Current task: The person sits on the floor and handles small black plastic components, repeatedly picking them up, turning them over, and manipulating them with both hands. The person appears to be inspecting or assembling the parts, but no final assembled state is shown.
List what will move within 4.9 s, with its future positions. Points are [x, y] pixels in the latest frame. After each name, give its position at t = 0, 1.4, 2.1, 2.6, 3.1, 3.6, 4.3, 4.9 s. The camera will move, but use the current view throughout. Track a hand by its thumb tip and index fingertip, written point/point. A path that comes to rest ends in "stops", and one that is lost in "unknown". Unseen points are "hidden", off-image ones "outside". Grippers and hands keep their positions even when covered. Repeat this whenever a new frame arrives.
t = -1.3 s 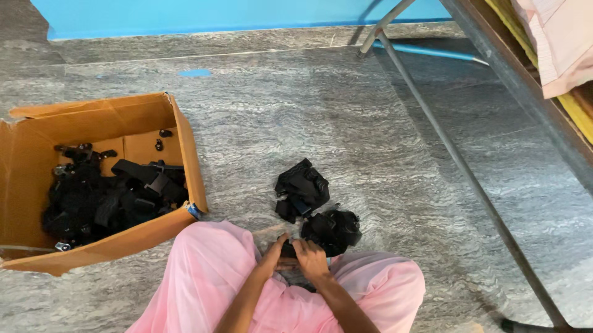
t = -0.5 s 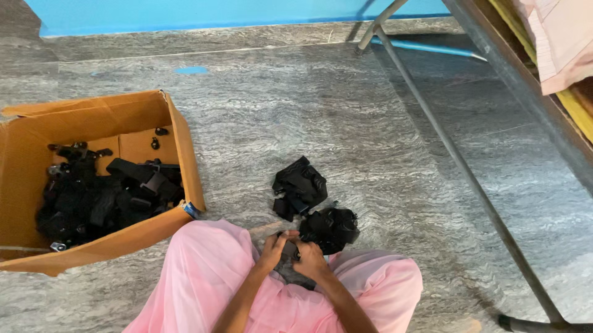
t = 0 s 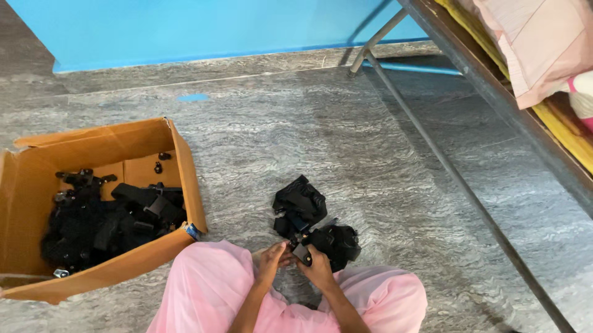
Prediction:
black plastic phone clamp mount: [301, 253] [294, 254] [296, 253] [293, 257] [289, 267] [292, 263] [290, 272] [292, 269]
left hand: [282, 244]/[288, 241] [300, 259]/[293, 243] [290, 249]/[288, 246] [284, 247]/[282, 254] [285, 249]/[297, 266] [283, 254]/[281, 257] [286, 257]/[296, 276] [287, 254]/[292, 274]
right hand: [299, 262]/[304, 252] [303, 251]/[303, 253] [299, 258]/[301, 255] [298, 262]/[301, 259] [301, 264]/[296, 255] [298, 264]/[311, 272] [297, 271]/[293, 260] [296, 266]/[298, 254]

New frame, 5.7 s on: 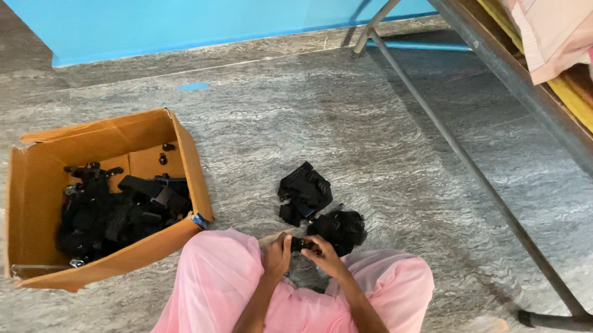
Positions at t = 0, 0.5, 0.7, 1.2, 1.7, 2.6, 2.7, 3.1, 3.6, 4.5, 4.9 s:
black plastic phone clamp mount: [297, 244] [295, 247] [294, 252] [297, 248] [291, 246] [297, 259] [296, 258] [296, 252] [295, 258] [295, 250] [294, 248]
left hand: [288, 237]/[289, 238] [287, 233]/[289, 248] [287, 235]/[292, 262] [287, 245]/[286, 238] [285, 236]/[284, 255] [296, 248]/[298, 266] [295, 243]/[300, 261] [290, 242]/[293, 240] [295, 246]/[296, 261] [286, 247]/[286, 238] [285, 241]/[282, 247]
right hand: [302, 251]/[303, 240] [303, 253]/[300, 241] [303, 252]/[298, 242] [302, 251]/[305, 237] [301, 255]/[297, 237] [295, 262]/[297, 253] [295, 261]/[297, 253] [295, 261]/[295, 243] [295, 261]/[297, 250] [295, 256]/[298, 244] [295, 251]/[301, 246]

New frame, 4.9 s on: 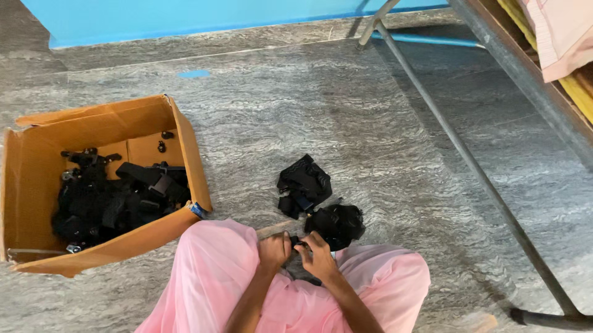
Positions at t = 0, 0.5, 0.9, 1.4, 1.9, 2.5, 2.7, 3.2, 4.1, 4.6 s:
black plastic phone clamp mount: [296, 241] [291, 241] [292, 254] [290, 264] [296, 269] [295, 254] [293, 252] [295, 255] [300, 240] [304, 234]
left hand: [287, 234]/[284, 240] [293, 242]/[284, 233] [300, 247]/[292, 262] [295, 268]/[293, 275] [305, 261]/[298, 282] [302, 246]/[297, 265] [295, 237]/[296, 261] [295, 240]/[295, 266] [294, 232]/[297, 225] [289, 227]/[293, 224]
right hand: [297, 245]/[303, 240] [304, 245]/[306, 225] [302, 252]/[297, 234] [299, 264]/[295, 247] [300, 274]/[309, 259] [303, 252]/[299, 240] [304, 242]/[298, 234] [303, 253]/[302, 245] [296, 248]/[300, 234] [299, 243]/[301, 238]

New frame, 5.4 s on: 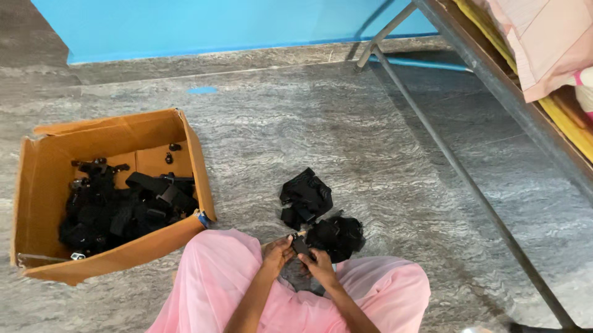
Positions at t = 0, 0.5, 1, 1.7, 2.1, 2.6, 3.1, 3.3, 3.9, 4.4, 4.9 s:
black plastic phone clamp mount: [302, 247] [299, 246] [303, 249] [292, 251] [291, 258] [293, 260] [293, 259] [295, 254] [300, 245] stops
left hand: [291, 235]/[294, 235] [286, 235]/[281, 238] [290, 238]/[291, 231] [276, 235]/[281, 246] [279, 236]/[281, 245] [279, 238]/[277, 246] [276, 237]/[276, 250] [279, 238]/[281, 250] [285, 233]/[288, 233] [288, 239]/[291, 229] [288, 238]/[292, 230]
right hand: [298, 255]/[302, 257] [299, 259]/[307, 244] [311, 248]/[313, 245] [299, 262]/[302, 245] [292, 273]/[302, 256] [293, 270]/[305, 256] [294, 267]/[302, 263] [299, 260]/[308, 260] [300, 251]/[308, 250] [304, 250]/[305, 259] [311, 243]/[303, 260]

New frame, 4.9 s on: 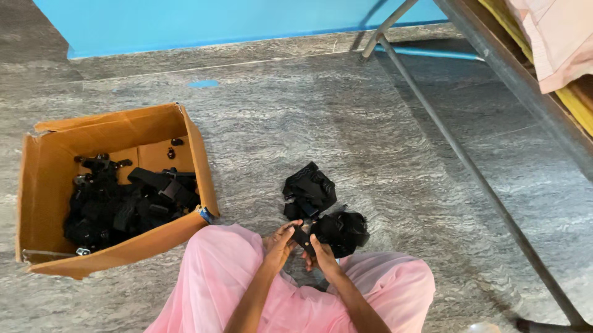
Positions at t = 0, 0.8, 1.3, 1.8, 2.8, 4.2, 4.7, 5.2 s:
black plastic phone clamp mount: [303, 240] [302, 242] [300, 236] [305, 247] [300, 250] [300, 242] [290, 252] [290, 255]
left hand: [291, 230]/[295, 223] [286, 227]/[293, 225] [282, 224]/[287, 224] [297, 236]/[301, 231] [294, 229]/[293, 232] [283, 222]/[284, 235] [276, 227]/[279, 241] [282, 232]/[282, 240]
right hand: [314, 236]/[307, 253] [299, 252]/[296, 250] [302, 247]/[306, 232] [299, 257]/[303, 248] [298, 259]/[306, 249] [305, 251]/[312, 237] [297, 255]/[302, 247] [292, 265]/[302, 250]

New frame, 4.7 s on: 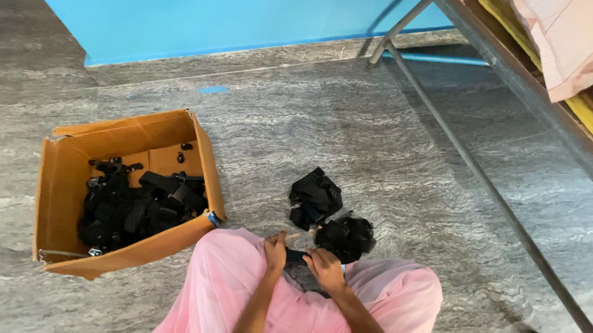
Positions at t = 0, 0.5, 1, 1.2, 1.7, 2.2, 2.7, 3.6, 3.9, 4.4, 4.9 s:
black plastic phone clamp mount: [296, 255] [297, 259] [300, 257] [301, 255] [299, 253] [307, 241] [304, 249] [304, 248] [309, 248] [300, 243] [303, 248]
right hand: [303, 259]/[308, 251] [298, 269]/[309, 254] [302, 261]/[316, 259] [303, 259]/[311, 249] [310, 255]/[309, 256] [320, 247]/[319, 239] [310, 254]/[315, 244] [317, 249]/[314, 258] [329, 241]/[318, 260] [319, 249]/[319, 252] [320, 247]/[321, 259]

